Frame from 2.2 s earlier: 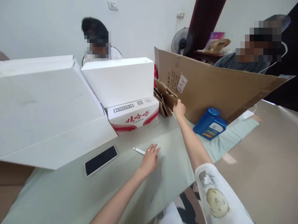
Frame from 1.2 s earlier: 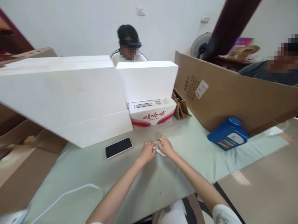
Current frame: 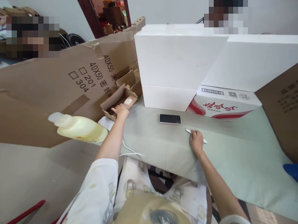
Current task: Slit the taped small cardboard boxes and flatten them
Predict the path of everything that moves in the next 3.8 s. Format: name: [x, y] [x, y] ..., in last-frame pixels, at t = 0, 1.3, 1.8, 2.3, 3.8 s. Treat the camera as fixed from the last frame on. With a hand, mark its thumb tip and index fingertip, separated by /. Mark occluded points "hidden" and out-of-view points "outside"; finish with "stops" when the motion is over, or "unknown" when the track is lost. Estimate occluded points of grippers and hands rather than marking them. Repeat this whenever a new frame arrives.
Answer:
white utility knife: [196, 136] [211, 150] [216, 160] [219, 151] [219, 148]
small taped cardboard box: [119, 102] [183, 140] [187, 152] [187, 143] [189, 139]
left hand: [131, 106]/[126, 104] [162, 143]/[161, 136] [166, 140]/[166, 140] [170, 143]/[162, 132] [171, 140]/[167, 139]
right hand: [188, 133]/[190, 131] [210, 142]/[207, 143] [211, 146]/[205, 149] [209, 149]/[209, 144] [207, 145]/[205, 145]

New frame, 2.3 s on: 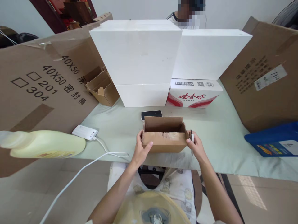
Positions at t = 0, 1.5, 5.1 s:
white utility knife: [192, 138] [193, 135] [173, 132]
left hand: [149, 140]/[142, 131] [150, 137]/[148, 137] [149, 137]/[150, 127]
right hand: [185, 138]/[186, 134] [184, 135]/[183, 135] [173, 133]/[170, 132]

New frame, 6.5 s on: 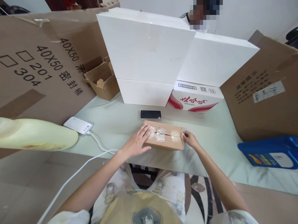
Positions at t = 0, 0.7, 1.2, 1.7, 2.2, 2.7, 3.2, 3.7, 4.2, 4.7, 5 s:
white utility knife: [185, 134] hidden hidden [172, 135] [172, 136] [171, 135] [183, 136] hidden hidden hidden [184, 141]
left hand: [151, 145]/[153, 133] [148, 139]/[147, 129] [148, 139]/[147, 129] [149, 140]/[148, 129] [149, 140]/[148, 128] [149, 139]/[148, 128] [149, 140]/[149, 128] [152, 145]/[155, 135] [155, 142]/[158, 129] [155, 144]/[157, 144] [146, 146]/[153, 143]
right hand: [178, 132]/[180, 134] [169, 136]/[164, 133] [170, 138]/[164, 135] [174, 136]/[175, 142] [175, 139]/[173, 141] [176, 138]/[172, 135] [188, 137]/[185, 138] [173, 132]/[174, 130] [186, 133]/[181, 125] [181, 137]/[176, 127] [181, 123]/[183, 131]

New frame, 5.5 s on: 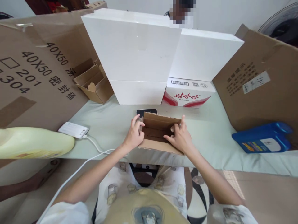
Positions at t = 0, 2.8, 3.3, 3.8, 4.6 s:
small taped cardboard box: [161, 134] [162, 125] [172, 119] [201, 121] [212, 95]
left hand: [141, 132]/[144, 128] [144, 131]/[143, 129] [159, 133]/[159, 131] [173, 136]/[172, 135] [154, 141]/[159, 137]
right hand: [167, 135]/[173, 129] [193, 119]/[176, 117] [176, 144]/[175, 139] [199, 151]/[197, 154] [202, 105]/[205, 105]

